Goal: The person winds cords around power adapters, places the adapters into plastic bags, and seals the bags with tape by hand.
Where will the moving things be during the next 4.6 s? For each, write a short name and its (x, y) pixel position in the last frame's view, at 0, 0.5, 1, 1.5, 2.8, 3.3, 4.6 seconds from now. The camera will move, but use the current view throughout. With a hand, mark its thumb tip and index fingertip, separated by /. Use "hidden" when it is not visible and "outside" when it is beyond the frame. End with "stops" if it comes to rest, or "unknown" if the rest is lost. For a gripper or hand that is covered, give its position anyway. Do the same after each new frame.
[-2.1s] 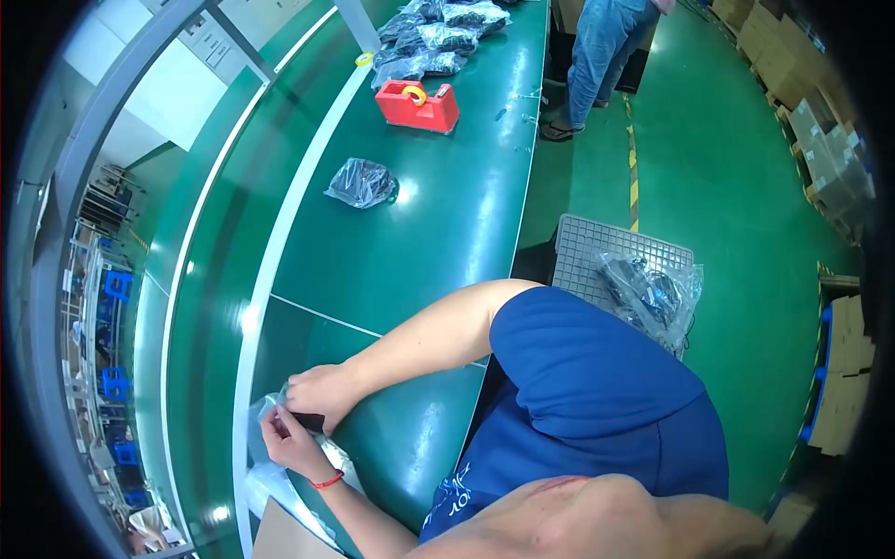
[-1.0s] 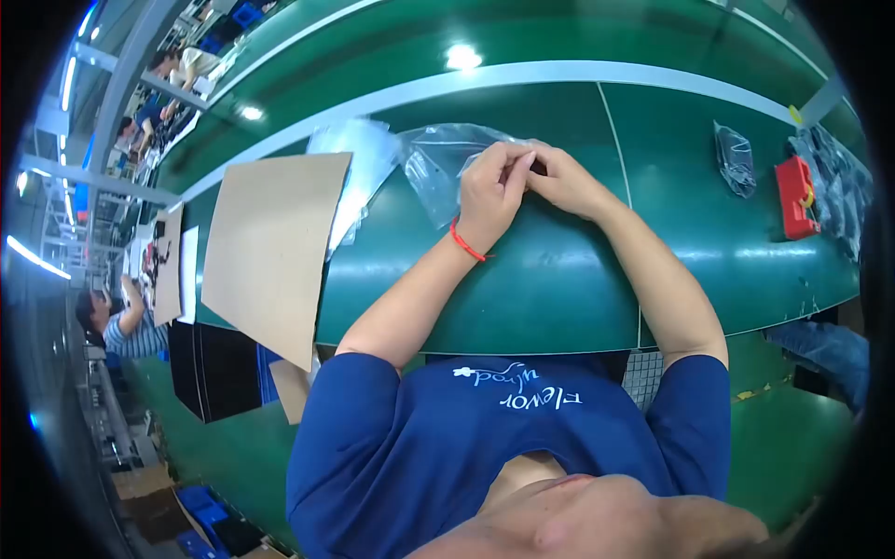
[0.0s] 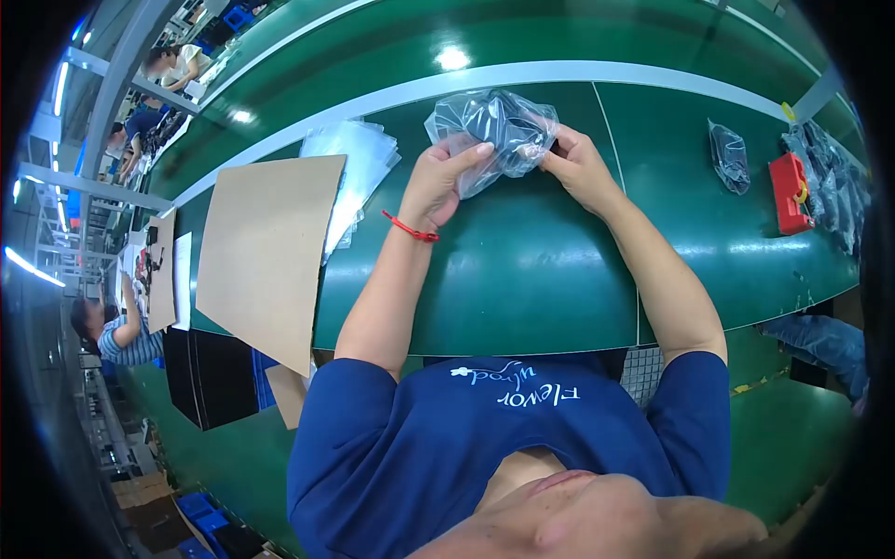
black power adapter with cord: (506, 129) (502, 119) (495, 133) (488, 129) (470, 128) (477, 130) (515, 173)
clear plastic bag: (489, 134) (491, 128) (482, 129) (491, 127) (471, 127) (478, 122) (512, 161)
left hand: (486, 148)/(489, 137) (491, 141)/(493, 131) (480, 147)/(473, 137) (505, 151)/(509, 129) (480, 138)/(491, 131) (494, 149)/(498, 128) (480, 135)/(488, 121)
right hand: (524, 153)/(516, 115) (528, 139)/(520, 108) (541, 134)/(524, 123) (530, 156)/(517, 113) (527, 150)/(524, 144) (531, 137)/(522, 120) (537, 142)/(527, 143)

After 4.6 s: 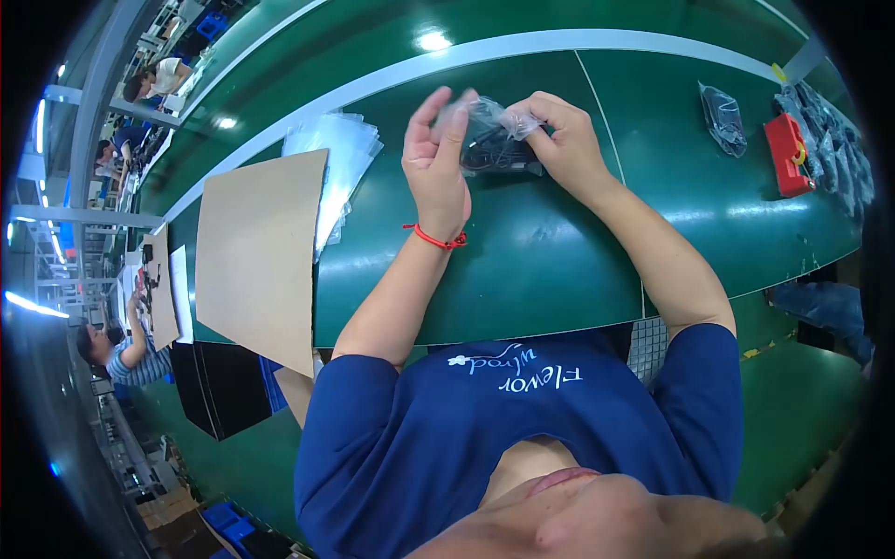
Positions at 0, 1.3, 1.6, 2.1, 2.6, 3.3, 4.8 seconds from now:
black power adapter with cord: (499, 151) (495, 156) (519, 165) (526, 149) (508, 150) (536, 142) (711, 97)
clear plastic bag: (494, 138) (480, 133) (502, 139) (516, 114) (499, 124) (534, 133) (709, 94)
large brown cardboard sheet: (259, 252) (259, 252) (259, 252) (259, 252) (259, 252) (259, 252) (226, 278)
left hand: (456, 114)/(464, 98) (455, 116)/(467, 116) (466, 124)/(481, 125) (476, 121)/(478, 111) (476, 143)/(476, 131) (504, 148)/(515, 119) (306, 251)/(270, 232)
right hand: (519, 116)/(509, 118) (494, 132)/(490, 117) (510, 125)/(503, 123) (515, 119)/(505, 125) (507, 134)/(495, 128) (523, 111)/(510, 121) (707, 104)/(723, 76)

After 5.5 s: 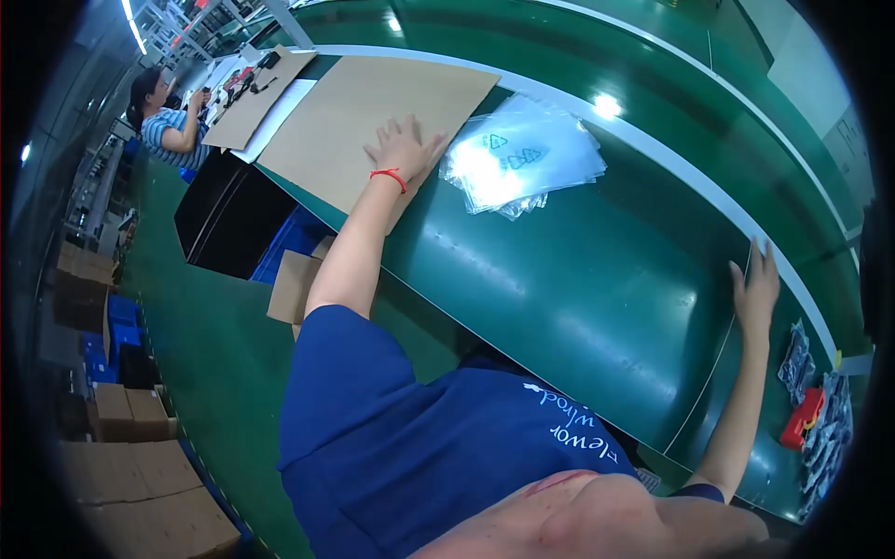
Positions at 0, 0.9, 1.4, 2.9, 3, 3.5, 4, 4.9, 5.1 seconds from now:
large brown cardboard sheet: (375, 133) (366, 131) (359, 123) (392, 136) stops
stack of empty plastic bags: (523, 157) (515, 158) (514, 152) (532, 138) stops
left hand: (443, 138)/(413, 120) (429, 184)/(421, 151) (410, 149)/(414, 139) (488, 335)/(489, 323) (504, 323)/(505, 315) (515, 329)/(513, 323) (506, 370)/(493, 367) (649, 397)/(678, 376) (649, 396)/(680, 374)
right hand: (740, 265)/(757, 236) (552, 187)/(534, 163) (549, 179)/(532, 161) (635, 240)/(632, 214) (635, 241)/(631, 214) unknown

